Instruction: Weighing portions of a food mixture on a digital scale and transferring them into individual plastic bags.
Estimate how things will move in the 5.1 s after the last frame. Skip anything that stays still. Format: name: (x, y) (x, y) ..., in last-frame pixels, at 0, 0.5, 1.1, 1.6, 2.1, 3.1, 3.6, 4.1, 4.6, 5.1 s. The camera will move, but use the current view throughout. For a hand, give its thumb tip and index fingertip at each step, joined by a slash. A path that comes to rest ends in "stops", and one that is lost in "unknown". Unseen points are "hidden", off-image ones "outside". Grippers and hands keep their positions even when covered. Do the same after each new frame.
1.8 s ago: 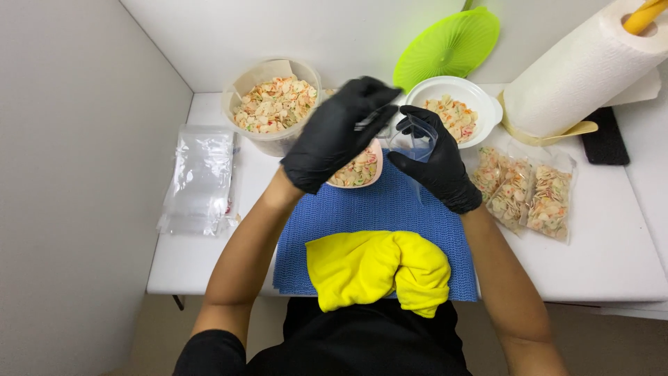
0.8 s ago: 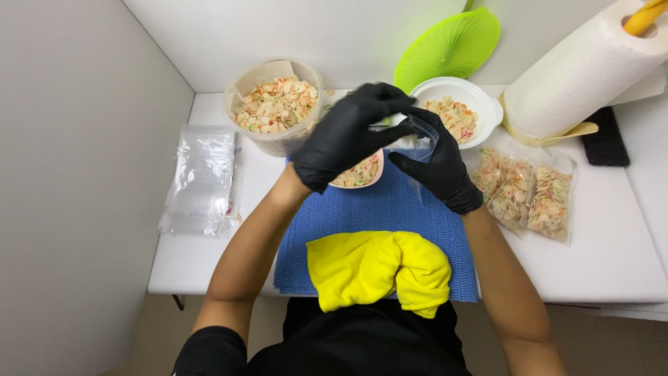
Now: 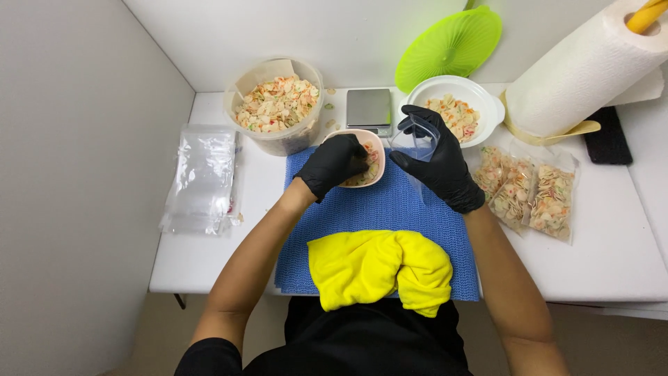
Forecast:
left hand: (367, 166)/(365, 157) (380, 123)/(385, 117) (365, 163)/(364, 157) (366, 138)/(366, 129) (366, 154)/(367, 140) (361, 134)/(363, 119) (356, 158)/(354, 153) (357, 144)/(354, 135) (354, 147)/(354, 143) (363, 135)/(360, 125)

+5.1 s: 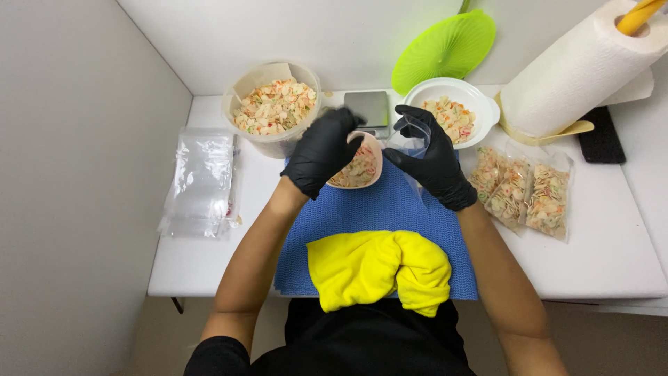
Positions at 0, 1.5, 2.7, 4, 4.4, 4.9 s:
left hand: (362, 137)/(359, 127) (360, 165)/(357, 151) (372, 168)/(367, 156) (401, 136)/(406, 131) (355, 164)/(351, 154) (347, 158)/(344, 155)

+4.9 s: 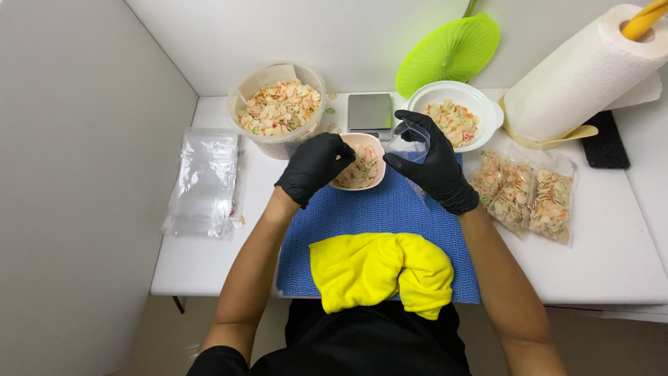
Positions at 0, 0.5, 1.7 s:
left hand: (350, 160)/(348, 157) (383, 132)/(389, 122) (361, 148)/(359, 134)

